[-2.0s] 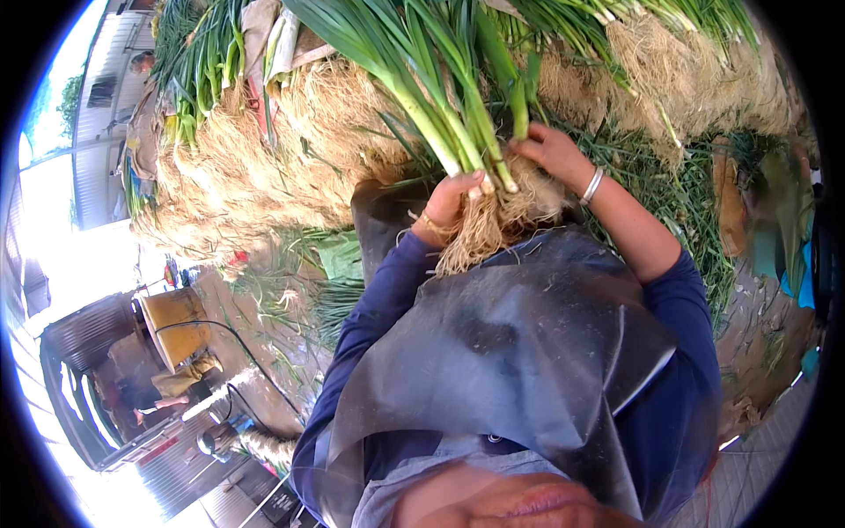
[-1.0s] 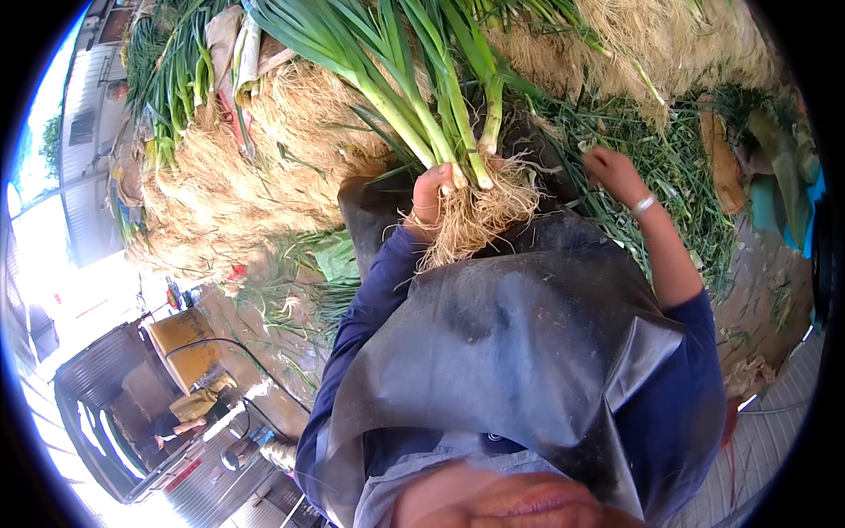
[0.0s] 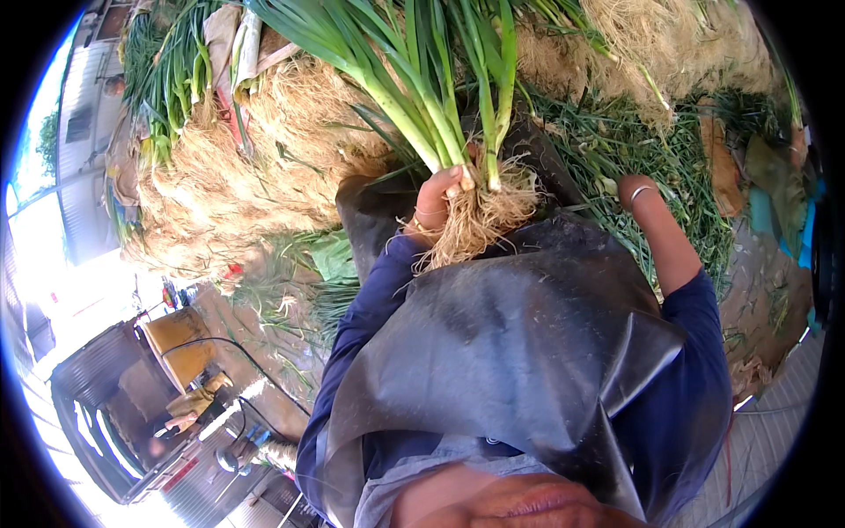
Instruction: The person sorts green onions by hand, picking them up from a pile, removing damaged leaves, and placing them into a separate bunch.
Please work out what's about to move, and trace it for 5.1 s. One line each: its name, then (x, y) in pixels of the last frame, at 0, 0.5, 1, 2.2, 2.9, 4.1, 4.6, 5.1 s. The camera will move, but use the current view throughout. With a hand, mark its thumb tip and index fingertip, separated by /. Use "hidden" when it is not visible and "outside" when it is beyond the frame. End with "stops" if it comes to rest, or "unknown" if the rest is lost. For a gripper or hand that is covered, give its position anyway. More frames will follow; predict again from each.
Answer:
thick bunch of green onions: (444, 111) (424, 117) (439, 112) (350, 259) (287, 361) hidden hidden hidden
small bunch of green onions: hidden hidden hidden hidden hidden (460, 86) (497, 113) (496, 113)
left hand: (454, 166)/(478, 147) (433, 178)/(479, 158) (454, 167)/(495, 145) (344, 355)/(362, 342) (312, 367)/(316, 363) (462, 148)/(481, 144) (516, 165)/(522, 174) (515, 176)/(507, 177)
right hand: (609, 180)/(610, 178) (511, 105)/(512, 100) (490, 120)/(503, 123) (358, 82)/(358, 95) (361, 146)/(369, 145) (499, 124)/(508, 127) (532, 194)/(547, 197) (519, 144)/(534, 146)

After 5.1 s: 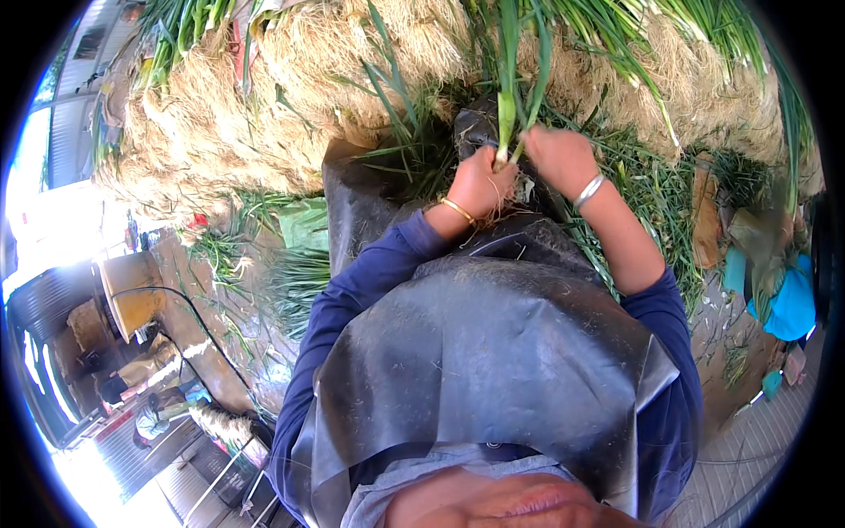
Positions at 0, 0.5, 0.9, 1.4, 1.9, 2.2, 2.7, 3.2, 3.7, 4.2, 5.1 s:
small bunch of green onions: (511, 106) (524, 101) (493, 88) (497, 100) (473, 108) (471, 105) (482, 93) (476, 101) (478, 97) (479, 96) (312, 78)
long damaged onion leaf: hidden (506, 128) (547, 142) hidden hidden hidden hidden hidden hidden hidden hidden
single thin green onion: (654, 90) (654, 90) (654, 90) (638, 82) hidden hidden hidden hidden hidden hidden hidden
left hand: (513, 171)/(505, 171) (516, 173)/(501, 165) (497, 160)/(491, 163) (516, 152)/(523, 160) (512, 172)/(513, 155) (511, 154)/(508, 149) (524, 147)/(523, 145) (516, 153)/(516, 151) (513, 149)/(512, 142) (515, 161)/(513, 154) (331, 114)/(375, 104)
right hand: (526, 140)/(540, 147) (529, 125)/(542, 139) (572, 177)/(564, 178) (636, 135)/(637, 139) (502, 120)/(498, 118) (560, 119)/(545, 117) (551, 90)/(543, 88) (538, 146)/(530, 138) (548, 156)/(542, 148) (551, 165)/(544, 155) (620, 236)/(626, 229)

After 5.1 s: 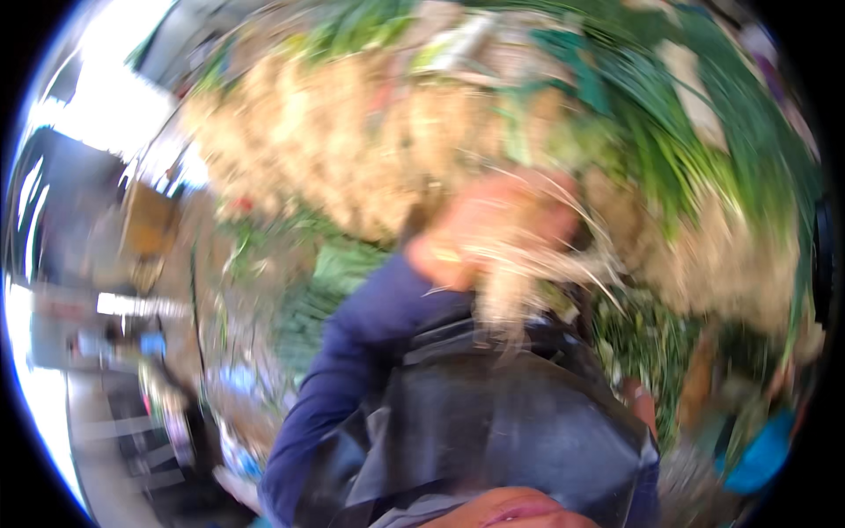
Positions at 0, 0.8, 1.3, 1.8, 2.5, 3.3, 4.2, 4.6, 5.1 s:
small bunch of green onions: (535, 165) (570, 191) (555, 215) (572, 201) (573, 201) (570, 212) (566, 214) (571, 210) (580, 225)
pair of green onions: hidden (644, 208) (594, 218) hidden hidden hidden hidden hidden hidden
left hand: (535, 197)/(560, 208) (597, 252)/(605, 255) (571, 268)/(572, 261) (581, 273)/(580, 270) (579, 274)/(577, 261) (592, 276)/(590, 289) (584, 294)/(591, 294) (588, 292)/(596, 287) (588, 301)/(598, 299)
right hand: (616, 384)/(622, 380) (638, 253)/(635, 255) (614, 276)/(604, 283) (600, 240)/(625, 226) (627, 228)/(635, 217) (588, 280)/(599, 264) (615, 286)/(622, 283) (603, 237)/(602, 237) (620, 267)/(617, 253)

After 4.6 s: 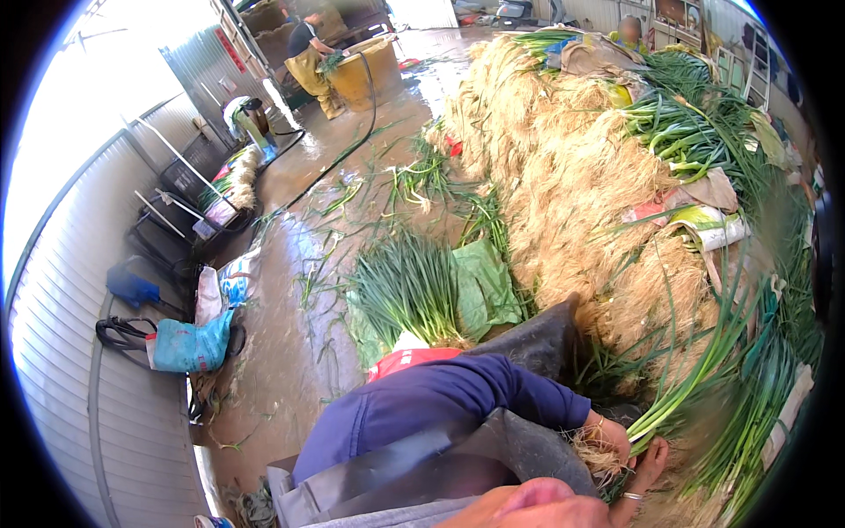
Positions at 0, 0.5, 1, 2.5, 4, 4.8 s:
left hand: (622, 466)/(627, 468) (623, 471)/(628, 475) (622, 458)/(621, 458) (598, 469)/(604, 466) (626, 436)/(616, 444) (627, 437)/(625, 443)
right hand: (659, 440)/(656, 439) (644, 471)/(651, 460) (713, 497)/(721, 496) (673, 433)/(684, 433) (630, 466)/(625, 465) (669, 443)/(670, 447)

